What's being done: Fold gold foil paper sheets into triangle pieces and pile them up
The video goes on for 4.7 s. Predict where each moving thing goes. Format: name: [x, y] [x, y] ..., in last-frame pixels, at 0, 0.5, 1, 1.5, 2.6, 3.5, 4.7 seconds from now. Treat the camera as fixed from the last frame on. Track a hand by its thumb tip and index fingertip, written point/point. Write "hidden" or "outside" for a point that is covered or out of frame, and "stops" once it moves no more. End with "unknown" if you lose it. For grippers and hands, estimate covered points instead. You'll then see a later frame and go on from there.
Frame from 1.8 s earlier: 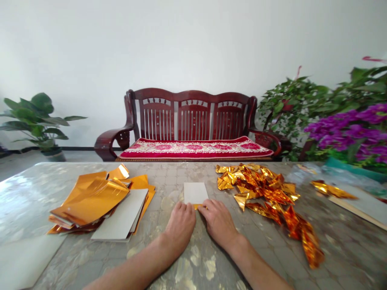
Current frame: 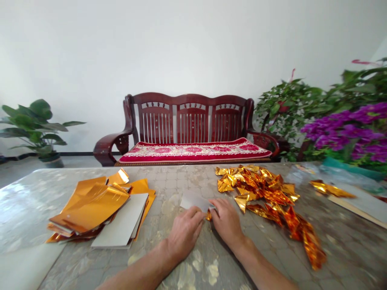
left hand: [201, 220]/[207, 218] [198, 211]/[198, 214] [194, 211]/[193, 216] [192, 206]/[190, 213] [194, 208]/[198, 201] [193, 223]/[197, 217] [202, 229]/[206, 230]
right hand: [212, 206]/[206, 203] [204, 210]/[203, 212] [209, 213]/[206, 215] [211, 207]/[211, 212] [211, 208]/[212, 209] [212, 220]/[205, 216] [211, 210]/[210, 199]

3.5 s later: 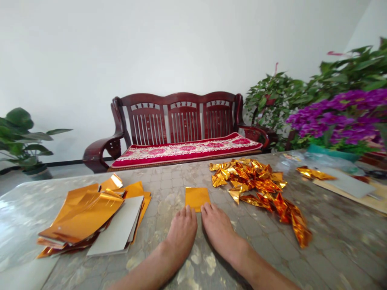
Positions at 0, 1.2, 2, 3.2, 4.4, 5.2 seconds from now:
left hand: [189, 220]/[194, 213] [199, 224]/[202, 225] [191, 206]/[192, 210] [192, 208]/[191, 213] [189, 206]/[189, 211] [187, 205]/[184, 211]
right hand: [208, 215]/[202, 212] [206, 205]/[205, 195] [205, 203]/[201, 203] [204, 208]/[200, 211] [206, 205]/[203, 207] [205, 204]/[204, 204]

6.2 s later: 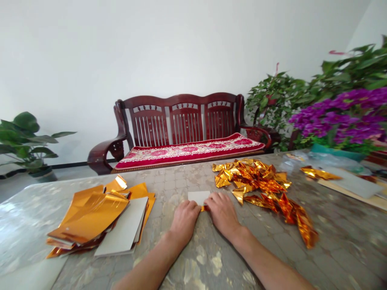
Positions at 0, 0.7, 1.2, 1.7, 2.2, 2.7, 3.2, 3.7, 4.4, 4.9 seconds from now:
small gold foil sheet with white backing: [200, 201] [200, 201] [202, 203] [195, 215] [196, 218] [196, 215] [201, 212] [203, 212] [203, 212] [205, 205]
left hand: [199, 213]/[202, 212] [192, 220]/[195, 213] [186, 211]/[191, 202] [185, 208]/[193, 201] [188, 208]/[195, 204] [186, 206]/[195, 206] [206, 227]/[203, 217] [206, 229]/[202, 217] [201, 224]/[201, 216] [193, 213]/[197, 215]
right hand: [208, 206]/[207, 206] [215, 214]/[210, 211] [210, 217]/[206, 220] [203, 216]/[196, 220] [203, 214]/[196, 216] [205, 213]/[199, 213] [210, 207]/[206, 211] [208, 218]/[207, 214] [209, 215]/[208, 215] [220, 220]/[205, 207]

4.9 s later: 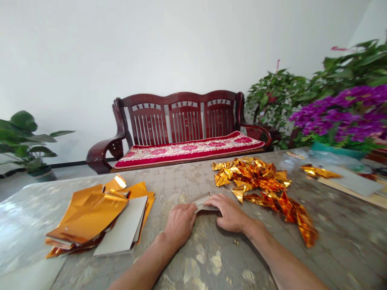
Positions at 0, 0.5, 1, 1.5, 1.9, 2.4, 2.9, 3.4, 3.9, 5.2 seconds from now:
left hand: [193, 212]/[196, 214] [195, 209]/[195, 214] [193, 207]/[193, 211] [191, 205]/[189, 208] [191, 205]/[188, 208] [190, 204]/[187, 207] [190, 205]/[189, 202] [192, 205]/[193, 209] [193, 213]/[196, 212] [208, 236]/[202, 219]
right hand: [220, 219]/[204, 206] [210, 205]/[207, 207] [209, 199]/[210, 204] [210, 199]/[209, 202] [210, 200]/[210, 202] [210, 200]/[209, 202] [211, 200]/[210, 199] [210, 200]/[211, 202] [210, 201]/[210, 202] [212, 199]/[214, 197]

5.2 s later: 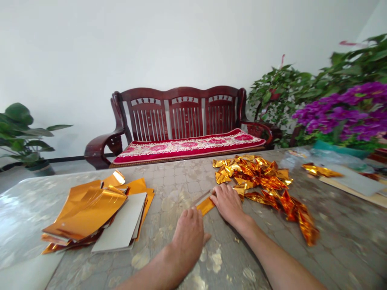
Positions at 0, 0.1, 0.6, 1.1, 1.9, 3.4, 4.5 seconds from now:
left hand: [208, 233]/[202, 217] [209, 234]/[202, 217] [196, 219]/[200, 218] [196, 216]/[197, 217] [193, 207]/[195, 209] [192, 206]/[193, 211] [193, 209]/[193, 215]
right hand: [212, 196]/[214, 194] [213, 195]/[215, 194] [208, 206]/[206, 208] [207, 205]/[209, 209] [203, 205]/[203, 207] [204, 201]/[205, 207] [203, 201]/[204, 203]

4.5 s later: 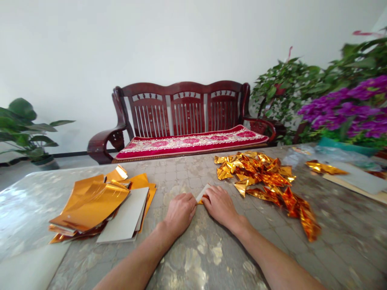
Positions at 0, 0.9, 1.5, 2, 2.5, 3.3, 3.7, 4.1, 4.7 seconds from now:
left hand: [195, 204]/[194, 210] [197, 207]/[197, 210] [195, 211]/[196, 212] [195, 211]/[197, 212] [195, 211]/[196, 212] [196, 211]/[196, 212] [204, 212]/[202, 214] stops
right hand: [205, 197]/[206, 199] [204, 197]/[207, 199] [206, 195]/[208, 200] [208, 193]/[209, 200] [210, 195]/[211, 201] [209, 195]/[210, 196] [208, 196]/[209, 198] [207, 196]/[207, 197] [211, 192]/[210, 192]

